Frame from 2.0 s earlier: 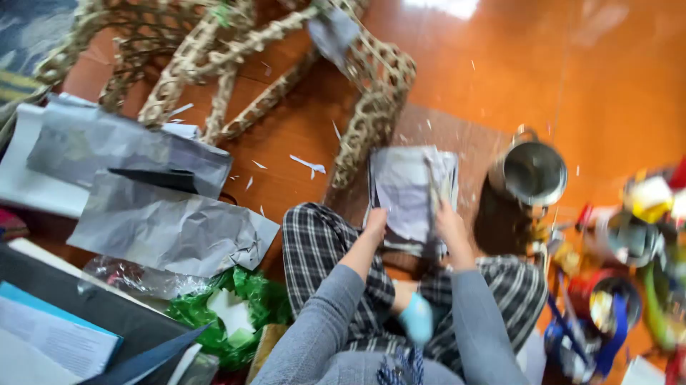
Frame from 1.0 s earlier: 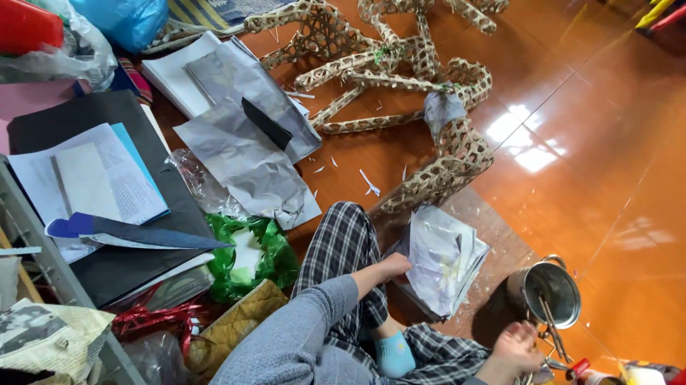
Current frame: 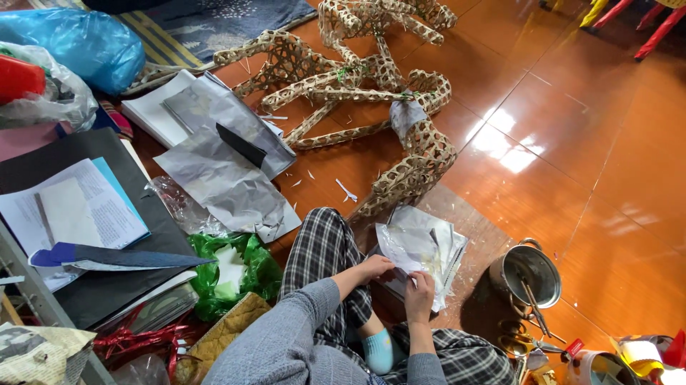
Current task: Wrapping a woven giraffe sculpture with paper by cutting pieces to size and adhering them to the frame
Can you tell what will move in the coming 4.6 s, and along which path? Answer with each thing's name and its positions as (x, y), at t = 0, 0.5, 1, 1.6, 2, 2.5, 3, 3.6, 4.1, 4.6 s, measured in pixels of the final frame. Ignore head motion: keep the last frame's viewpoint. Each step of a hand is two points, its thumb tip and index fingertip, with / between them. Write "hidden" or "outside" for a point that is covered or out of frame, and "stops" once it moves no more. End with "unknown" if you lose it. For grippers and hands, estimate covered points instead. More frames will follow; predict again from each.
gray paper sheet: (413, 248) (413, 253) (412, 252) (412, 254) (414, 255) (412, 254) (414, 254) (415, 257) (480, 243) (488, 260)
left hand: (396, 265)/(397, 273) (397, 267)/(398, 272) (395, 269)/(397, 274) (396, 270)/(400, 276) (397, 272)/(402, 276) (398, 273)/(401, 277) (408, 277)/(405, 281) (395, 280)/(402, 279) (405, 267)/(408, 265) (364, 181)/(367, 182)
right hand: (411, 278)/(410, 273) (411, 278)/(410, 277) (410, 278)/(412, 281) (412, 279)/(413, 279) (415, 281)/(414, 278) (412, 280)/(414, 282) (417, 281)/(416, 277) (426, 277)/(425, 276) (520, 287)/(521, 285) (532, 288)/(530, 291)

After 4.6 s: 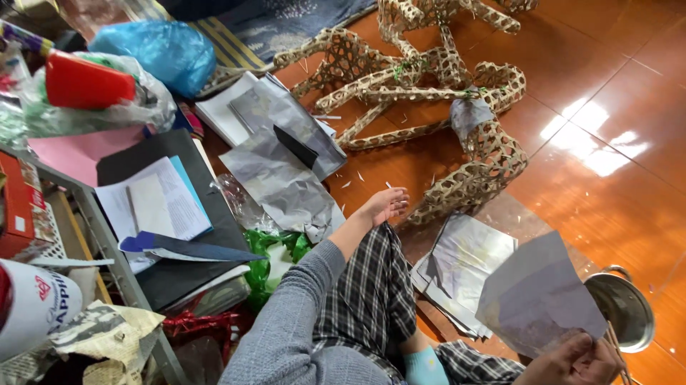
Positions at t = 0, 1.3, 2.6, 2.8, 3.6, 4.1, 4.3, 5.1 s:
woven bamboo giraffe frame: (486, 141) (488, 137) (472, 186) (474, 187) (474, 187) (475, 188) (475, 188) (478, 205)
gray paper sheet: (538, 296) (524, 287) (527, 330) (526, 323) (509, 296) (512, 298) (512, 304) (438, 355)
left hand: (403, 190)/(407, 190) (448, 176)/(451, 185) (435, 262)/(431, 270) (436, 262)/(433, 269) (435, 266)/(432, 275) (435, 266)/(434, 273) (436, 265)/(434, 273) (465, 278)/(459, 267)
right hand: (592, 339)/(588, 342) (572, 323)/(562, 321) (581, 347)/(575, 347) (572, 336)/(573, 341) (554, 318)/(551, 318) (560, 320)/(554, 320) (547, 322)/(553, 327) (497, 376)/(491, 362)

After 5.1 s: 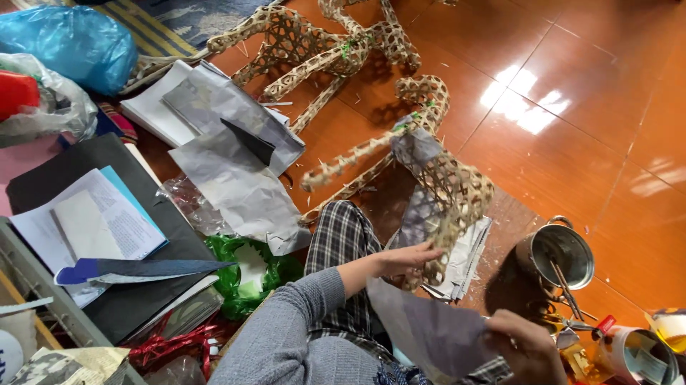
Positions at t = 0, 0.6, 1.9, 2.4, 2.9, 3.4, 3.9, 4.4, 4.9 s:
woven bamboo giraffe frame: (442, 176) (434, 179) (434, 179) (434, 179) (434, 179) (434, 179) (425, 175) stops
gray paper sheet: (431, 329) (425, 257) (436, 238) (433, 231) (429, 227) (424, 212) (440, 218) (438, 220) (438, 225)
left hand: (444, 251)/(433, 239) (372, 210)/(386, 230) (410, 222)/(408, 221) (408, 215)/(408, 218) (406, 212)/(389, 214) (456, 212)/(448, 197) (453, 217)/(437, 199) (449, 223)/(441, 218) (448, 224)/(445, 223)
right hand: (488, 338)/(481, 326) (471, 233)/(470, 227) (491, 213)/(502, 203) (444, 215)/(477, 221) (443, 213)/(466, 214) (442, 222)/(473, 220) (440, 240)/(440, 236) (444, 239)/(463, 236) (445, 242)/(454, 243)

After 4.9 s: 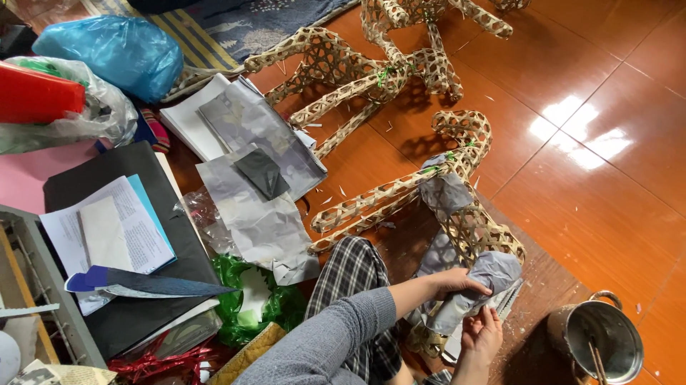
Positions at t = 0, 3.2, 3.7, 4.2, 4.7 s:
woven bamboo giraffe frame: (467, 226) (447, 219) stops
gray paper sheet: (477, 287) (465, 280) stops
wooden glue applicator stick: (597, 364) hidden hidden (559, 338) (555, 332)
left hand: (491, 295)/(485, 288) (482, 285)/(474, 275) (474, 283)/(468, 274) (473, 283)/(469, 284) (475, 287)/(470, 286)

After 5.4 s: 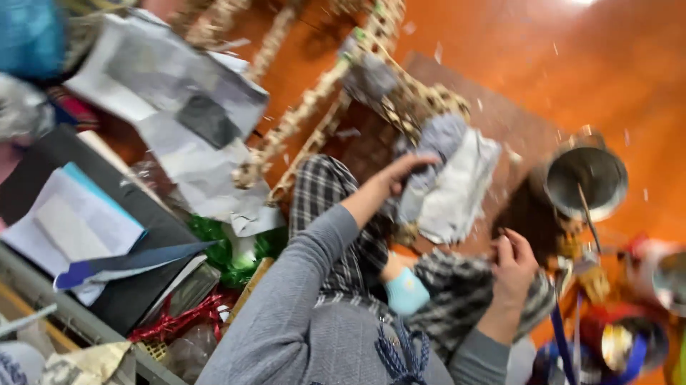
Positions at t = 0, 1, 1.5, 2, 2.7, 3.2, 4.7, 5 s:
gray paper sheet: (429, 163) (432, 161) (437, 158) (434, 166) (415, 167) stops
wooden glue applicator stick: hidden (463, 239) (575, 188) (548, 187) stops
left hand: (439, 166)/(440, 166) (432, 153)/(437, 162) (432, 144)/(452, 161) (413, 207)/(424, 219) (333, 175)/(347, 171) (317, 167)/(332, 162) (371, 153)/(388, 145) (467, 177)/(493, 163)
right hand: (505, 237)/(506, 230) (482, 247)/(479, 233) (551, 211)/(562, 199) (466, 184)/(442, 178) (471, 207)/(465, 205) (475, 211)/(469, 210) (467, 207)/(463, 207) (462, 211)/(459, 211)

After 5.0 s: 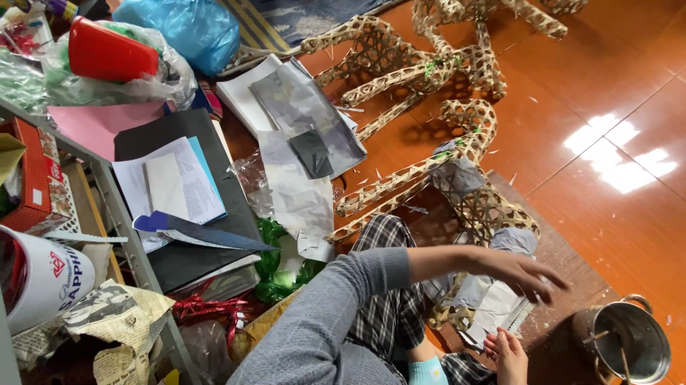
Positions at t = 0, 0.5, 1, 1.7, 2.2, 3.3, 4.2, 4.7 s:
woven bamboo giraffe frame: (482, 205) (482, 205) (482, 205) (482, 205) (482, 205) (482, 205) (524, 193) (603, 187)
gray paper sheet: (501, 257) (501, 257) (501, 257) (501, 257) (501, 257) (501, 257) (548, 240) (648, 235)
left hand: (549, 290)/(568, 290) (453, 273)/(452, 285) (443, 253)/(450, 254) (444, 248)/(453, 249) (445, 246)/(453, 247) (412, 225)/(426, 227) (408, 155)/(423, 155) (490, 196)/(497, 188)
right hand: (502, 330)/(497, 329) (498, 326)/(494, 323) (500, 329)/(497, 324) (497, 326)/(494, 322) (498, 323)/(495, 321) (496, 327)/(496, 324) (519, 299)/(529, 281) (616, 302)/(641, 289)

